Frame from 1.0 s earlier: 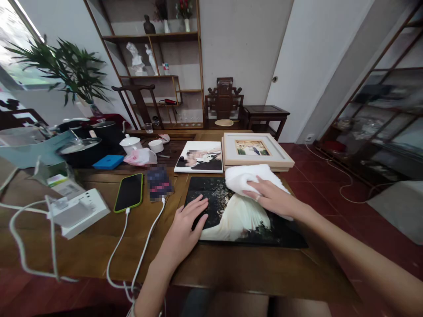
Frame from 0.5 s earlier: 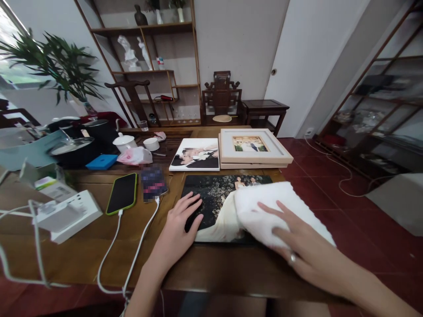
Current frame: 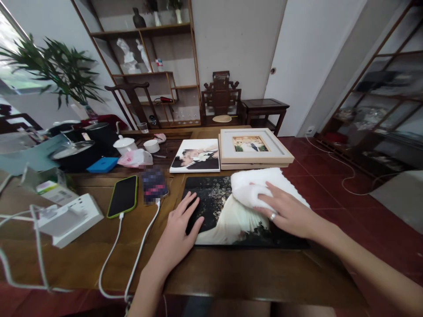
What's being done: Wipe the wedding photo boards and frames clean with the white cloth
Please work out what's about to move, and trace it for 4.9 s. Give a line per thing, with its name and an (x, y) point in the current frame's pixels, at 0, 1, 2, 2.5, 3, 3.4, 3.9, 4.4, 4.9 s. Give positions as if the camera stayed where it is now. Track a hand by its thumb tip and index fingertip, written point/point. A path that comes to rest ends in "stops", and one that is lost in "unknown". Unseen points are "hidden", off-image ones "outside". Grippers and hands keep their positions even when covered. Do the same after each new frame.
white fluffy cloth: (263, 189) (257, 190) (236, 185) (238, 234) (242, 181) (217, 215) (251, 192) (201, 182) (267, 181)
left hand: (200, 218)/(202, 199) (200, 218)/(203, 200) (198, 217)/(201, 199) (194, 214)/(199, 198) (194, 214)/(201, 199) (177, 205)/(185, 189) (202, 219)/(204, 204) stops
right hand: (260, 208)/(254, 206) (251, 206)/(245, 206) (223, 202)/(219, 198) (220, 284)/(213, 270) (225, 194)/(221, 191) (204, 254)/(197, 244) (239, 209)/(235, 209) (189, 197)/(193, 200) (259, 189)/(260, 197)

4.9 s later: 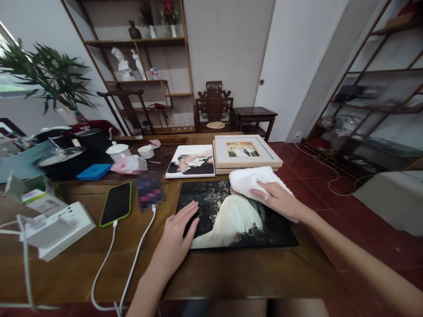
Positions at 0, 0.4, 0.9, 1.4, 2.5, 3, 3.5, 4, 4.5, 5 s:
white fluffy cloth: (259, 184) (279, 247) (260, 184) (275, 228) (258, 239) (240, 184) (245, 243) (232, 182) (238, 252) (220, 181)
right hand: (252, 192)/(253, 199) (283, 290)/(273, 286) (251, 188)/(253, 195) (275, 263)/(262, 253) (258, 278)/(245, 275) (227, 193)/(227, 195) (235, 289)/(222, 279) (218, 187)/(218, 192) (231, 312)/(218, 301) (206, 191)/(208, 196)

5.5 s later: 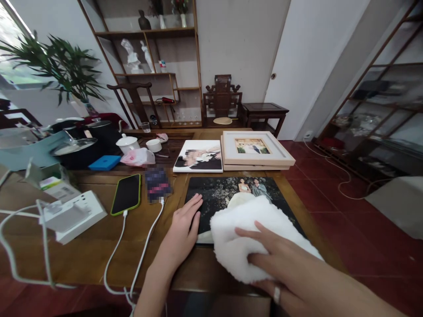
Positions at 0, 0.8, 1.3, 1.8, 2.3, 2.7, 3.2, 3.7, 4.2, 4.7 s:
white fluffy cloth: (256, 237) (233, 194) (247, 222) (224, 179) (237, 181) (272, 189) (275, 222) (265, 182) (270, 233) (268, 181)
left hand: (200, 214)/(205, 201) (194, 208)/(198, 191) (203, 214)/(205, 197) (203, 216)/(212, 206) stops
right hand: (258, 282)/(239, 279) (218, 216)/(214, 211) (248, 256)/(234, 252) (210, 189)/(214, 195) (228, 190)/(231, 196) (266, 201)/(266, 206) (276, 254)/(266, 250) (257, 192)/(257, 197) (275, 274)/(260, 267) (259, 189)/(257, 192)

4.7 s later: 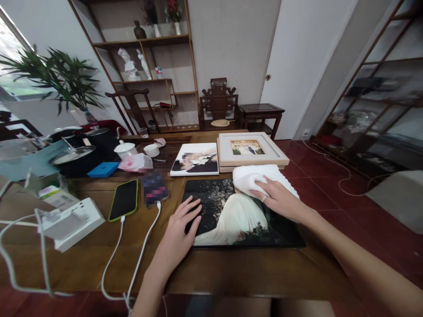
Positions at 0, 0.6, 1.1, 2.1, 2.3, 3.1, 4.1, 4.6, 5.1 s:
white fluffy cloth: (262, 181) (268, 228) (260, 189) (256, 180) (259, 183) (254, 183) (238, 182) (237, 238) (228, 180)
left hand: (199, 216)/(205, 208) (198, 217)/(200, 202) stops
right hand: (253, 190)/(252, 193) (272, 265)/(258, 262) (254, 203)/(250, 202) (246, 186)/(246, 190) (248, 192)/(247, 195) (242, 188)/(243, 192) (222, 194)/(220, 194) (223, 289)/(216, 278) (210, 193)/(207, 193)

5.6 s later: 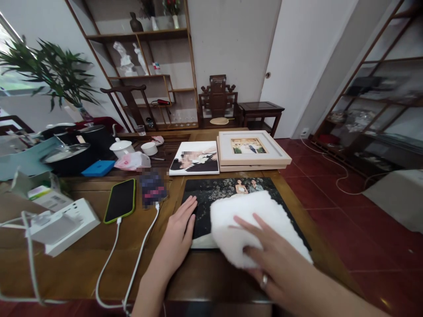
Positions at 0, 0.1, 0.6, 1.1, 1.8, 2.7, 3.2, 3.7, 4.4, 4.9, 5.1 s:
white fluffy cloth: (254, 227) (266, 209) (236, 192) (239, 221) (201, 184) (282, 241) (272, 184) (289, 223) (261, 182) (275, 250) (258, 209)
left hand: (194, 216)/(200, 202) (194, 216)/(200, 202) (193, 216)/(198, 197) (199, 221)/(202, 201) (201, 223)/(208, 210) (199, 219)/(200, 204) (201, 219)/(202, 207) stops
right hand: (249, 267)/(236, 259) (259, 231)/(250, 229) (218, 211)/(215, 208) (235, 255)/(226, 253) (189, 197)/(194, 201) (283, 283)/(276, 279) (265, 186)/(273, 198) (292, 253)/(283, 250) (249, 180)/(250, 188) (269, 297)/(254, 288) (252, 230)/(244, 233)

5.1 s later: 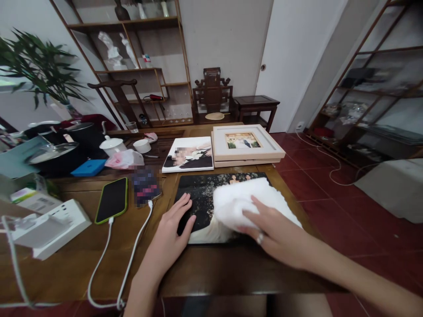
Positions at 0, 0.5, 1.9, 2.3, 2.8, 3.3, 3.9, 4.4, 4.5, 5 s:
white fluffy cloth: (251, 204) (242, 183) (238, 241) (218, 177) (236, 250) (243, 184) (211, 234) (237, 187) (225, 182) (209, 175)
left hand: (195, 217)/(195, 204) (193, 216)/(195, 204) (193, 217)/(194, 203) (189, 216)/(193, 202) (189, 216)/(194, 200) (189, 216)/(194, 200) (162, 213)/(166, 188) (193, 219)/(201, 206) stops
right hand: (244, 225)/(237, 228) (230, 195)/(230, 202) (221, 292)/(221, 286) (201, 191)/(199, 191) (218, 296)/(207, 276) (226, 196)/(225, 197) (205, 293)/(196, 281) (228, 202)/(227, 208) (213, 197)/(216, 202) (194, 185)/(198, 187)

